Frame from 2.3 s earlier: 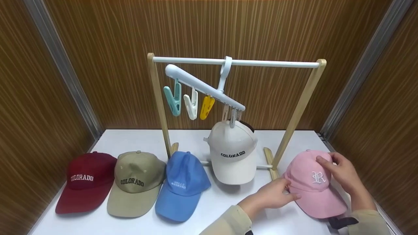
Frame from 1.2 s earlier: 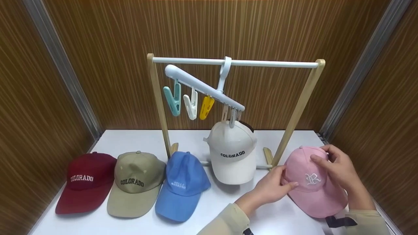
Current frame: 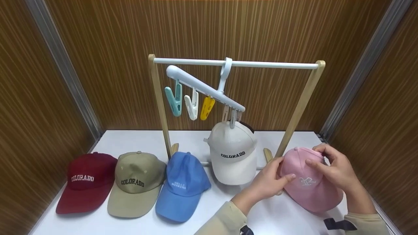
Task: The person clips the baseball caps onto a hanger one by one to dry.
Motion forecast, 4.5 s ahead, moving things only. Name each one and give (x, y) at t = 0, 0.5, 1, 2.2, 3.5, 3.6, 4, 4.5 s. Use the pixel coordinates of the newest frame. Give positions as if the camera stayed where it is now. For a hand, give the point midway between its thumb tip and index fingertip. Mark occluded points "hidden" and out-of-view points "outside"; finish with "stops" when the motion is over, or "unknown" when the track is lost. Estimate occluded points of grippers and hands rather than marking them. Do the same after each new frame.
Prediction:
pink baseball cap: (310, 178) (306, 177) (303, 176) (297, 178) (278, 181) (277, 181) (273, 181) (265, 180)
left hand: (293, 163) (291, 161) (289, 160) (284, 162) (269, 164) (267, 164) (266, 164) (259, 160)
right hand: (312, 157) (313, 159) (312, 161) (306, 162) (290, 162) (288, 161) (287, 161) (280, 158)

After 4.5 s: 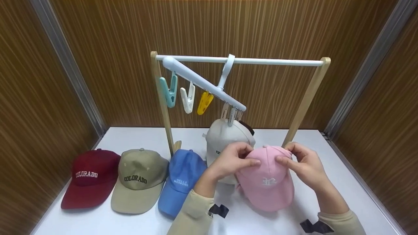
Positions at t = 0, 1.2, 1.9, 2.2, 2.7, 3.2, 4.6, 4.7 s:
pink baseball cap: (267, 178) (241, 169) (228, 166) (225, 165) (224, 165) (223, 165) (217, 157) (218, 157)
left hand: (261, 159) (240, 147) (229, 143) (225, 141) (224, 139) (224, 139) (215, 127) (215, 126)
right hand: (283, 156) (259, 149) (249, 147) (245, 147) (243, 146) (244, 146) (239, 137) (239, 136)

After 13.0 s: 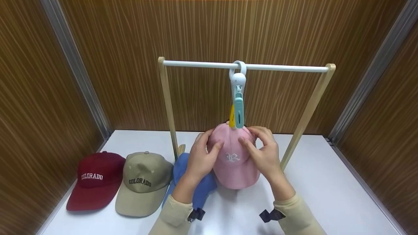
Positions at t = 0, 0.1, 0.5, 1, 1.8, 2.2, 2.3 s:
left hand: (222, 134) (222, 135) (220, 139) (218, 142) (204, 139) (197, 141) (196, 141)
right hand: (246, 133) (246, 133) (246, 135) (247, 136) (241, 139) (236, 144) (234, 145)

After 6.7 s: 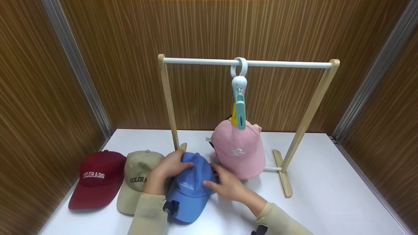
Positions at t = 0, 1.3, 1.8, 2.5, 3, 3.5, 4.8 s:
blue baseball cap: (191, 186) (193, 187) (196, 183) (199, 181) (201, 180) (203, 180) (213, 177)
left hand: (194, 160) (197, 160) (196, 156) (197, 153) (197, 153) (198, 151) (208, 145)
right hand: (211, 171) (213, 173) (215, 168) (217, 162) (220, 158) (223, 156) (234, 150)

